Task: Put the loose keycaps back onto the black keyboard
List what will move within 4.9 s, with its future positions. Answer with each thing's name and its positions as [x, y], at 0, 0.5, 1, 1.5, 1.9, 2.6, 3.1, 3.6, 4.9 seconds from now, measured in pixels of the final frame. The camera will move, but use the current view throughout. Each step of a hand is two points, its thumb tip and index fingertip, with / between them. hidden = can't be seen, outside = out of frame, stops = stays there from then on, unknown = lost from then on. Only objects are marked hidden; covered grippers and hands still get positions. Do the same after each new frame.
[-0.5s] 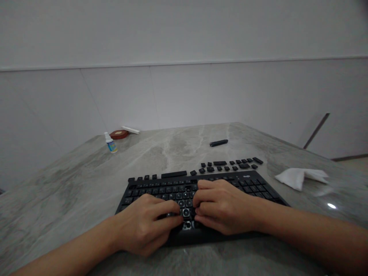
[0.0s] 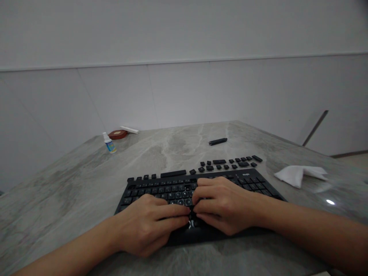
small black keycap: [191, 209] [190, 209] [194, 206] [194, 204] [192, 202] [191, 210] [189, 215] [187, 215] [189, 218]
left hand: [171, 227]/[191, 223] [172, 226]/[191, 221] [166, 220]/[187, 216] [167, 221]/[187, 216] [168, 221]/[187, 218] [168, 222]/[186, 220] [181, 219]/[185, 213] [183, 218]/[186, 212] [187, 223]/[194, 224]
right hand: [199, 214]/[201, 218] [197, 214]/[195, 217] [200, 209]/[195, 201] [200, 206]/[193, 200] [195, 204]/[190, 200] [193, 214]/[195, 209] [193, 233]/[187, 213] [193, 215]/[186, 215] [191, 239]/[192, 221]

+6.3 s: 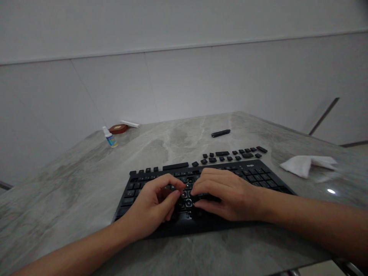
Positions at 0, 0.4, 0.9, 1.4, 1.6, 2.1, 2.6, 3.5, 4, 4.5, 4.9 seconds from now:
small black keycap: [205, 156] [205, 156] [205, 156] [205, 156] [205, 156] [205, 156] [205, 156] [205, 155] [198, 158] [201, 182] [202, 180]
left hand: [183, 192]/[183, 192] [177, 193]/[184, 195] [176, 194]/[186, 201] [181, 212]/[199, 211] [181, 211]/[202, 210] [178, 214]/[204, 212] [178, 211]/[197, 206] [179, 210]/[198, 207] [175, 209]/[198, 199] [178, 209]/[199, 191] [187, 202]/[197, 196]
right hand: [198, 204]/[194, 198] [198, 207]/[198, 205] [198, 206]/[202, 209] [203, 211]/[204, 215] [205, 214]/[211, 217] [216, 219]/[212, 220] [211, 149]/[208, 151] [205, 155]/[203, 157] [197, 157]/[195, 158] [200, 182]/[195, 177] [206, 181]/[198, 180]

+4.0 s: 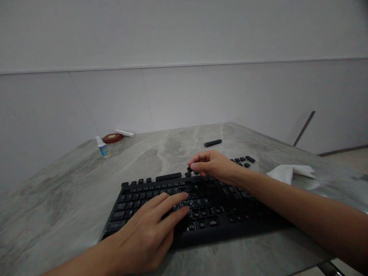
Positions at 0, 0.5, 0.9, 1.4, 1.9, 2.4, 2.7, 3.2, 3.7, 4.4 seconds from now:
small black keycap: [190, 169] [190, 193] [194, 191] [198, 192] [194, 194] [196, 195] [194, 206] [195, 211] [193, 216] [193, 214]
left hand: [166, 222]/[189, 210] [169, 221]/[190, 202] [179, 214]/[189, 207] [184, 200]/[186, 205] [186, 202]/[185, 207] [183, 199]/[185, 203] [184, 199]/[185, 203] stops
right hand: [189, 167]/[187, 168] [190, 193]/[186, 188] [198, 192]/[191, 191] [198, 195]/[198, 196] [198, 197]/[200, 198] [200, 196]/[199, 200] [198, 209]/[193, 205] [198, 215]/[200, 211] [200, 219]/[201, 225] [199, 215]/[202, 221]

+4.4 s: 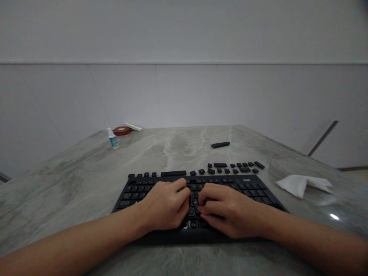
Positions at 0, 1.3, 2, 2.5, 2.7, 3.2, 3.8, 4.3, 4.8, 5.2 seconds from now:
left hand: [188, 198]/[187, 203] [191, 210]/[193, 213] [192, 211]/[192, 214] [191, 210]/[192, 214] [191, 211]/[193, 213] [191, 210]/[193, 213] [191, 210]/[193, 213] [191, 209]/[192, 212] [191, 210]/[193, 213] [188, 211]/[194, 213]

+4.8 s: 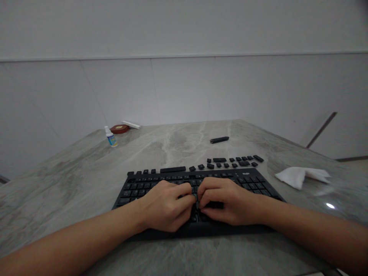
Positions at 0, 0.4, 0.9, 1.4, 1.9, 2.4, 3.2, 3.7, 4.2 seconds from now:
small black keycap: [209, 160] [209, 160] [209, 160] [209, 160] [210, 159] [209, 158] [224, 159] [216, 186] [212, 199]
left hand: [190, 204]/[193, 207] [188, 206]/[194, 208] [186, 209]/[198, 215] [187, 207]/[199, 208] [187, 207]/[200, 209] [186, 207]/[200, 209] stops
right hand: [205, 209]/[203, 213] [204, 209]/[205, 215] [205, 218]/[209, 223] [212, 153]/[210, 154] [210, 158]/[210, 163] [208, 157]/[207, 160] [223, 161]/[222, 163] [215, 192]/[212, 189] [213, 207]/[205, 199]

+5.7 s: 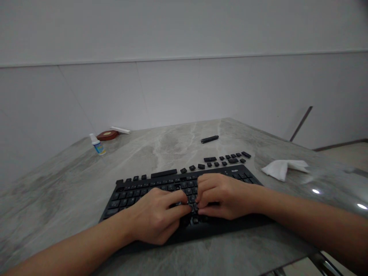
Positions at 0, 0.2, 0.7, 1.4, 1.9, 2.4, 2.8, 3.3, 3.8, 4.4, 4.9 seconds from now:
wide black keycap: [210, 159] [210, 159] [210, 159] [210, 159] [210, 159] [210, 159] [210, 159] [210, 160] [219, 203] [214, 203] [211, 204]
left hand: [179, 213]/[193, 212] [179, 212]/[194, 212] [179, 216]/[200, 214] [180, 216]/[201, 214] [179, 215]/[198, 212] [178, 214]/[197, 212] [178, 214]/[197, 212] [178, 215]/[196, 212] [178, 215]/[196, 212] [178, 214]/[196, 211] [180, 218]/[201, 212]
right hand: [199, 214]/[204, 215] [199, 213]/[204, 217] [204, 215]/[207, 219] [206, 222]/[211, 218] [205, 190]/[209, 195] [214, 151]/[213, 152] [209, 160]/[208, 160] [208, 162]/[208, 162] [224, 205]/[219, 207] [220, 210]/[208, 204] [216, 213]/[211, 204]

